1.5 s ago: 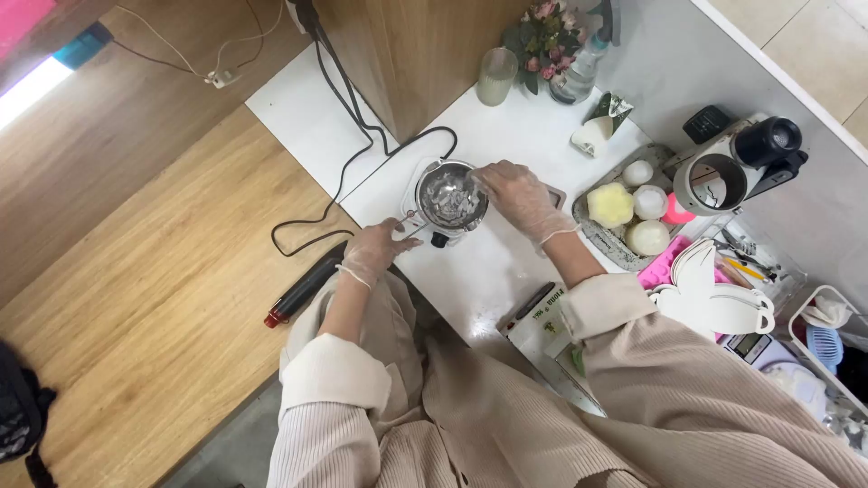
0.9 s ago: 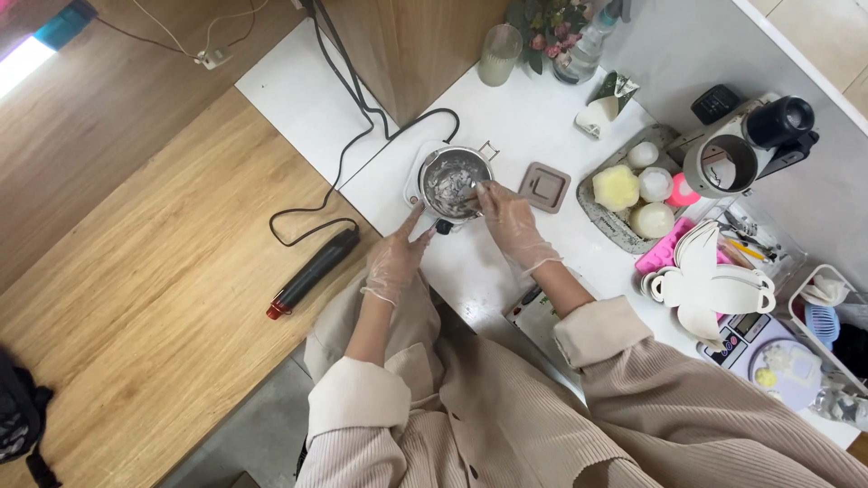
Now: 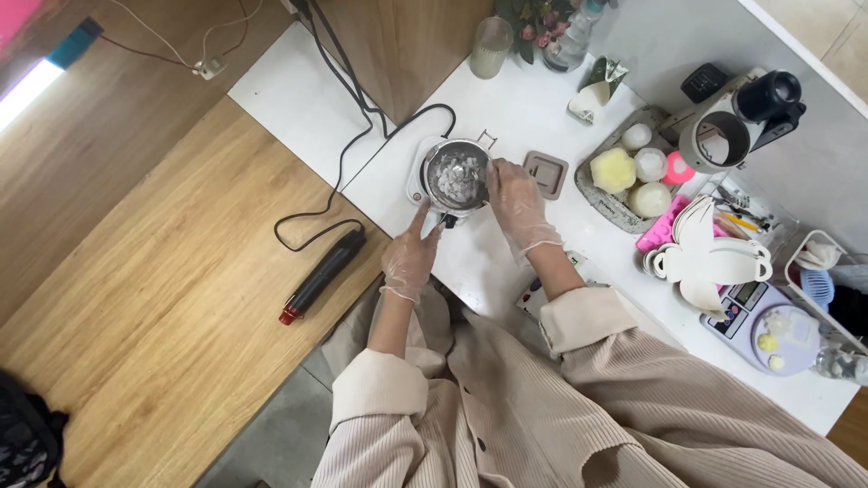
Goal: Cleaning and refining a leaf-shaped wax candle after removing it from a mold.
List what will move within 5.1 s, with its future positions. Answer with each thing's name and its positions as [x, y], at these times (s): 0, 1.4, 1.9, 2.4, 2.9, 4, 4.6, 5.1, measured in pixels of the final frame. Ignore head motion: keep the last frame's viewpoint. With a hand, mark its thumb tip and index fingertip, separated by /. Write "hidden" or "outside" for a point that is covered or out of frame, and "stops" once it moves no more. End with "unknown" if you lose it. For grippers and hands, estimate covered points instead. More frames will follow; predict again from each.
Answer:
right hand: [490, 167]/[494, 167] [499, 161]/[495, 173] [486, 168]/[472, 175] [493, 159]/[477, 171] [488, 149]/[479, 164] [488, 142]/[483, 167] [480, 148]/[477, 172] [493, 146]/[491, 164]

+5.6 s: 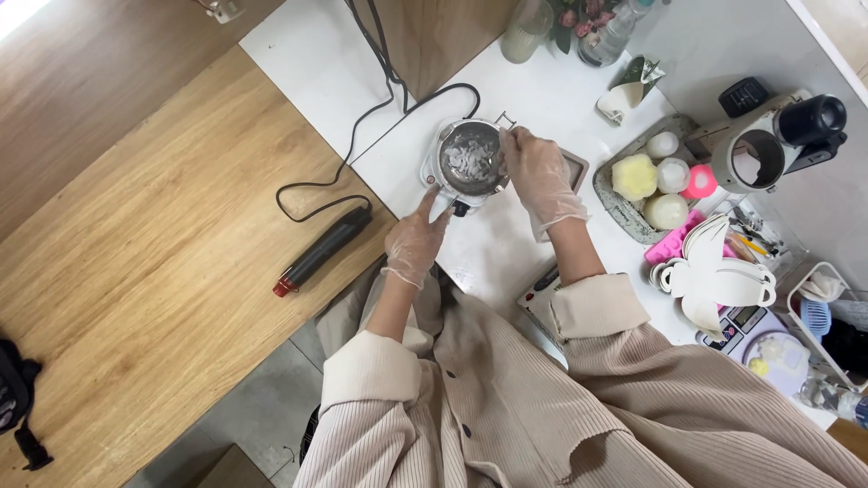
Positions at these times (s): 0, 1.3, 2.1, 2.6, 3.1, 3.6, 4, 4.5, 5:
thin metal stirring spoon: [496, 152] [496, 149] [493, 143] [484, 146] [489, 134] [480, 142] [489, 135] [492, 132] [495, 124]
right hand: [502, 133]/[509, 151] [509, 132]/[501, 154] [511, 127]/[499, 145] [489, 131]/[480, 151] [500, 116]/[492, 132] [481, 132]/[472, 140] [495, 126]/[479, 137] [499, 119]/[479, 133] [506, 105]/[484, 120]

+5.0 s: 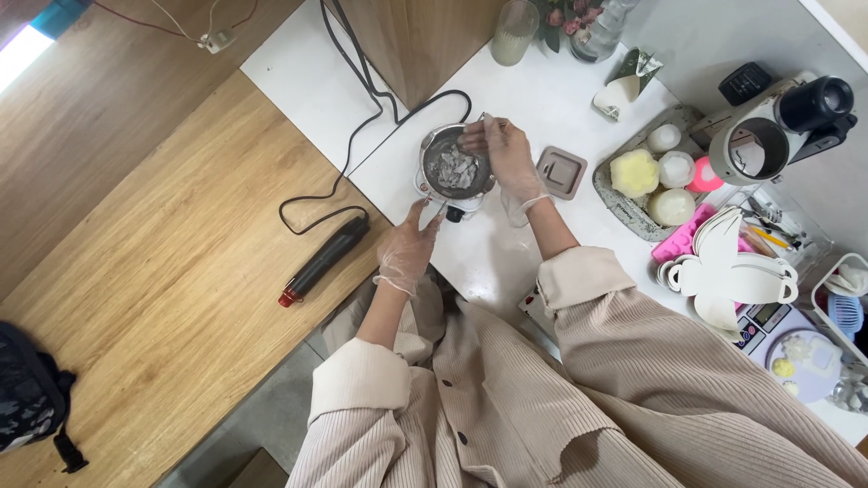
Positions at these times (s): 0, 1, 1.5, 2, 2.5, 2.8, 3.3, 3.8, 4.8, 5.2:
thin metal stirring spoon: [481, 133] [481, 132] [470, 140] [475, 139] [462, 143] [466, 141] [469, 146] [459, 154] stops
right hand: [490, 114]/[470, 130] [487, 115]/[471, 133] [472, 128]/[464, 148] [477, 123]/[467, 141] [464, 131]/[458, 151] [469, 129]/[458, 147] [473, 141]/[470, 145] [462, 154]/[463, 146] [469, 148]/[471, 140] [476, 155]/[476, 146]

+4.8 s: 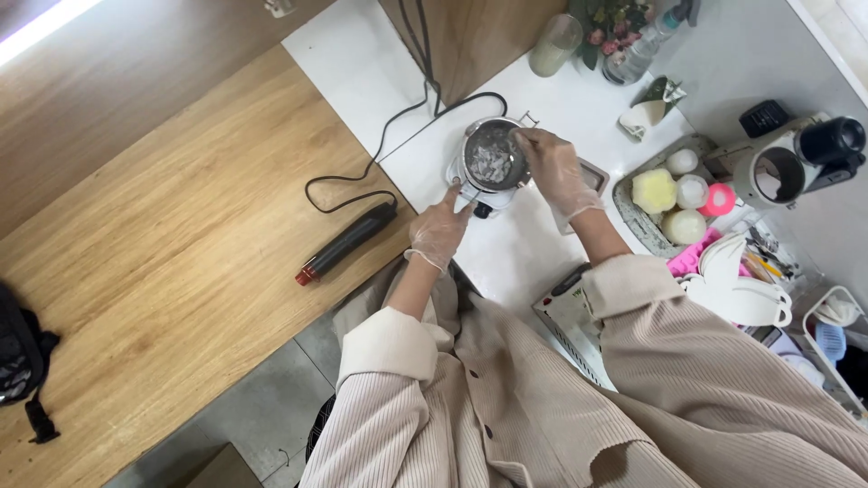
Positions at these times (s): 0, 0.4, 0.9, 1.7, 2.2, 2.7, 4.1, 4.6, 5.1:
thin metal stirring spoon: [513, 141] [514, 144] [514, 143] [515, 139] [520, 129] [529, 135] [533, 142] [534, 143] [523, 138]
right hand: [518, 140]/[519, 133] [524, 146]/[524, 139] [522, 144]/[524, 139] [520, 139]/[521, 132] [529, 134]/[529, 128] [534, 138]/[537, 135] [541, 137]/[538, 145] [541, 139]/[541, 150] [531, 127]/[529, 139]

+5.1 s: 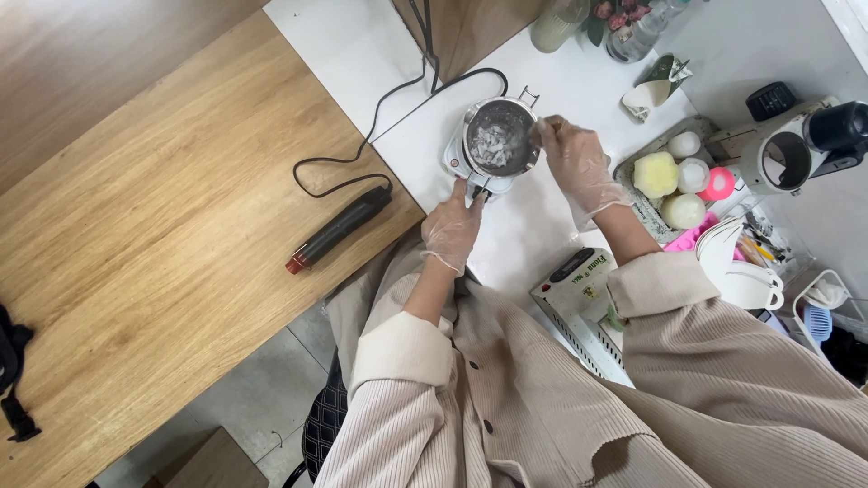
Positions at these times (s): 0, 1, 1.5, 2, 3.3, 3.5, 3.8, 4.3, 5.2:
small steel melting pot with handle: [502, 138] [477, 141] [488, 141] [496, 150] [506, 152] [505, 151] [509, 150] [519, 146] [516, 154]
thin metal stirring spoon: [532, 133] [509, 133] [521, 138] [521, 154] [533, 143] [529, 144] [537, 142] [539, 144] [537, 149]
left hand: [484, 201]/[462, 173] [485, 203]/[470, 220] [488, 205]/[471, 220] [494, 213]/[472, 230] [502, 211]/[478, 230] [503, 211]/[479, 233] [504, 210]/[480, 230] [494, 209]/[472, 184] [477, 216]/[479, 177]
right hand: [541, 123]/[537, 134] [522, 127]/[521, 130] [528, 128]/[527, 141] [525, 143]/[520, 159] [543, 129]/[539, 144] [538, 128]/[537, 144] [546, 126]/[543, 148] [548, 134]/[538, 152] [549, 136]/[538, 146]

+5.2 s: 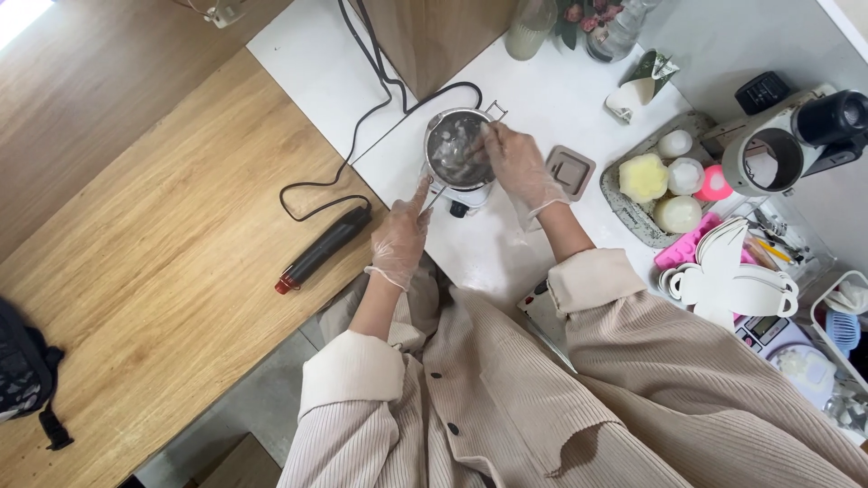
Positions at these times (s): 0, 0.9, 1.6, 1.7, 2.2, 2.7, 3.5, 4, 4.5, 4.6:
thin metal stirring spoon: [477, 142] [484, 134] [466, 154] [467, 161] [469, 144] [457, 150] [450, 165] [457, 154] [457, 149] [454, 156]
right hand: [485, 128]/[481, 139] [492, 122]/[494, 131] [467, 157]/[470, 144] [469, 163]/[473, 155] [475, 141]/[481, 139] [461, 150]/[462, 141] [453, 173]/[452, 163] [461, 161]/[461, 148] [462, 156]/[462, 145] [458, 166]/[455, 155]

